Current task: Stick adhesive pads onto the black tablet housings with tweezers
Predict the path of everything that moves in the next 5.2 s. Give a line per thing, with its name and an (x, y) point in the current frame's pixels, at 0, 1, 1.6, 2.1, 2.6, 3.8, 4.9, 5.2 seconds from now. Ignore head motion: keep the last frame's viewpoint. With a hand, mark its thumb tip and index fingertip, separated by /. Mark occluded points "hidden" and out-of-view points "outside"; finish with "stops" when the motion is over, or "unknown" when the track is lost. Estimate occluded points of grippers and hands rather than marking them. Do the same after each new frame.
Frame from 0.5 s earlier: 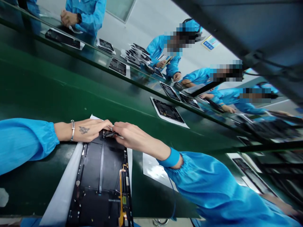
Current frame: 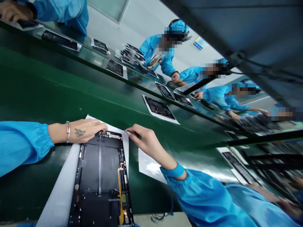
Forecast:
black tweezers: (134, 134) (143, 144) (138, 137) hidden hidden hidden (128, 127) (127, 128)
left hand: (92, 132)/(105, 133) (110, 132)/(107, 134) (112, 133)/(107, 134) (110, 133)/(105, 135) (108, 128)/(102, 130) (112, 127)/(110, 132) (115, 133)/(115, 134) (116, 134)/(116, 135)
right hand: (128, 133)/(124, 135) (135, 142)/(128, 140) (130, 134)/(124, 138) (120, 152)/(112, 151) (118, 151)/(111, 150) (125, 154)/(114, 151) (121, 129)/(123, 138) (117, 134)/(125, 137)

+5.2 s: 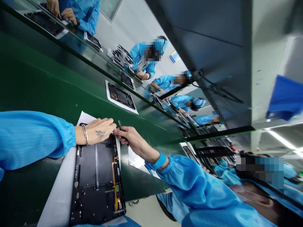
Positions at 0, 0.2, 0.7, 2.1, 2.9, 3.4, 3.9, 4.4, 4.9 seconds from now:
black tweezers: (121, 126) (120, 126) (121, 127) (111, 129) (142, 128) (110, 129) (134, 125) (131, 129) (136, 126)
left hand: (109, 132)/(109, 133) (110, 138)/(106, 133) (98, 133)/(104, 134) (95, 132)/(104, 134) (102, 129)/(107, 131) (94, 131)/(102, 133) (97, 133)/(106, 137) stops
right hand: (112, 132)/(117, 135) (112, 131)/(117, 134) (112, 129)/(118, 135) (113, 134)/(119, 136) (134, 125)/(128, 130) (111, 133)/(111, 134) (131, 121)/(123, 124) (129, 125)/(123, 129) (136, 122)/(129, 127)

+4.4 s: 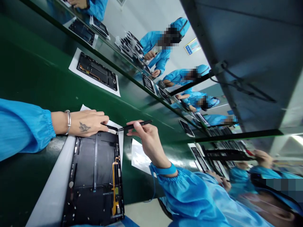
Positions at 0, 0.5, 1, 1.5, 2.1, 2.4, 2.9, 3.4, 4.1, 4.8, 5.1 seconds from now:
black tweezers: (135, 125) (141, 122) (120, 128) (121, 126) (117, 126) (118, 125) (140, 123) (109, 129) (115, 128) (122, 137) (113, 134)
left hand: (98, 128)/(108, 133) (98, 129)/(106, 133) (98, 129)/(105, 132) (97, 130)/(105, 131) (95, 129)/(105, 130) (96, 129)/(104, 130) (101, 129)/(109, 127) (90, 123)/(102, 127) (91, 126)/(100, 130) (92, 124)/(99, 130) (89, 123)/(98, 128)
right hand: (133, 122)/(127, 126) (141, 118)/(133, 124) (116, 131)/(118, 132) (116, 128)/(119, 131) (115, 129)/(118, 131) (115, 129)/(117, 128) (138, 119)/(127, 121) (106, 128)/(104, 130) (117, 128)/(116, 132) (118, 136)/(110, 134) (110, 133)/(102, 133)

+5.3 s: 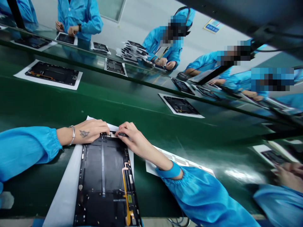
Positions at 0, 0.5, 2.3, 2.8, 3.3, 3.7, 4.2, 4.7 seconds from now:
black tweezers: (122, 134) (117, 133) (190, 122) (268, 157) (205, 151) (196, 148) (191, 145) (193, 144)
black tablet housing on white sheet: (53, 73) (53, 73) (22, 61) (46, 95) (75, 137) (105, 179) stops
left hand: (100, 132)/(108, 137) (104, 128)/(105, 122) outside unknown
right hand: (118, 135)/(113, 137) (118, 135)/(109, 135) (174, 117)/(167, 117) (258, 146)/(236, 141) (207, 149)/(194, 147) (196, 145)/(184, 146) (190, 141)/(182, 147) (187, 140)/(181, 145)

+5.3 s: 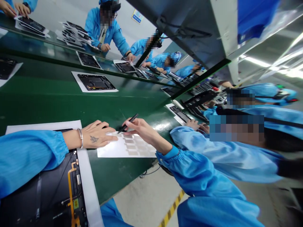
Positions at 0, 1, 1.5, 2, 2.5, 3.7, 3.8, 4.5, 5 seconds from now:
black tweezers: (128, 124) (141, 117) (71, 121) stops
small pale adhesive pad: (122, 136) (125, 124) (62, 138) (67, 139) stops
left hand: (109, 141)/(116, 140) (89, 129)/(95, 125) (41, 139)/(52, 139) (44, 142)/(54, 142) (44, 142)/(55, 141) stops
right hand: (125, 122)/(124, 126) (138, 113)/(137, 121) (62, 118)/(71, 126) (66, 119)/(77, 128) stops

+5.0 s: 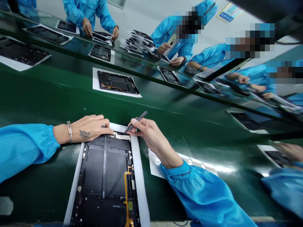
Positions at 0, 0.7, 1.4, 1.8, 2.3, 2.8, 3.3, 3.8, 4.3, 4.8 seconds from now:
black tweezers: (135, 122) (136, 125) (134, 129) (132, 132) (143, 127) (148, 129) (159, 125) (118, 134) (124, 134) (127, 147)
left hand: (102, 131)/(111, 134) (101, 130)/(112, 134) (102, 131)/(112, 134) (102, 130)/(111, 133) (106, 132)/(111, 134) (106, 132)/(114, 134) (114, 134)/(126, 135) (103, 131)/(111, 135) stops
right hand: (130, 118)/(134, 129) (131, 121)/(128, 127) (126, 128)/(122, 131) (124, 131)/(121, 134) (135, 126)/(130, 131) (142, 125)/(139, 132) (147, 124)/(141, 128) (118, 133)/(116, 136) (129, 134)/(129, 140) (129, 144)/(120, 141)

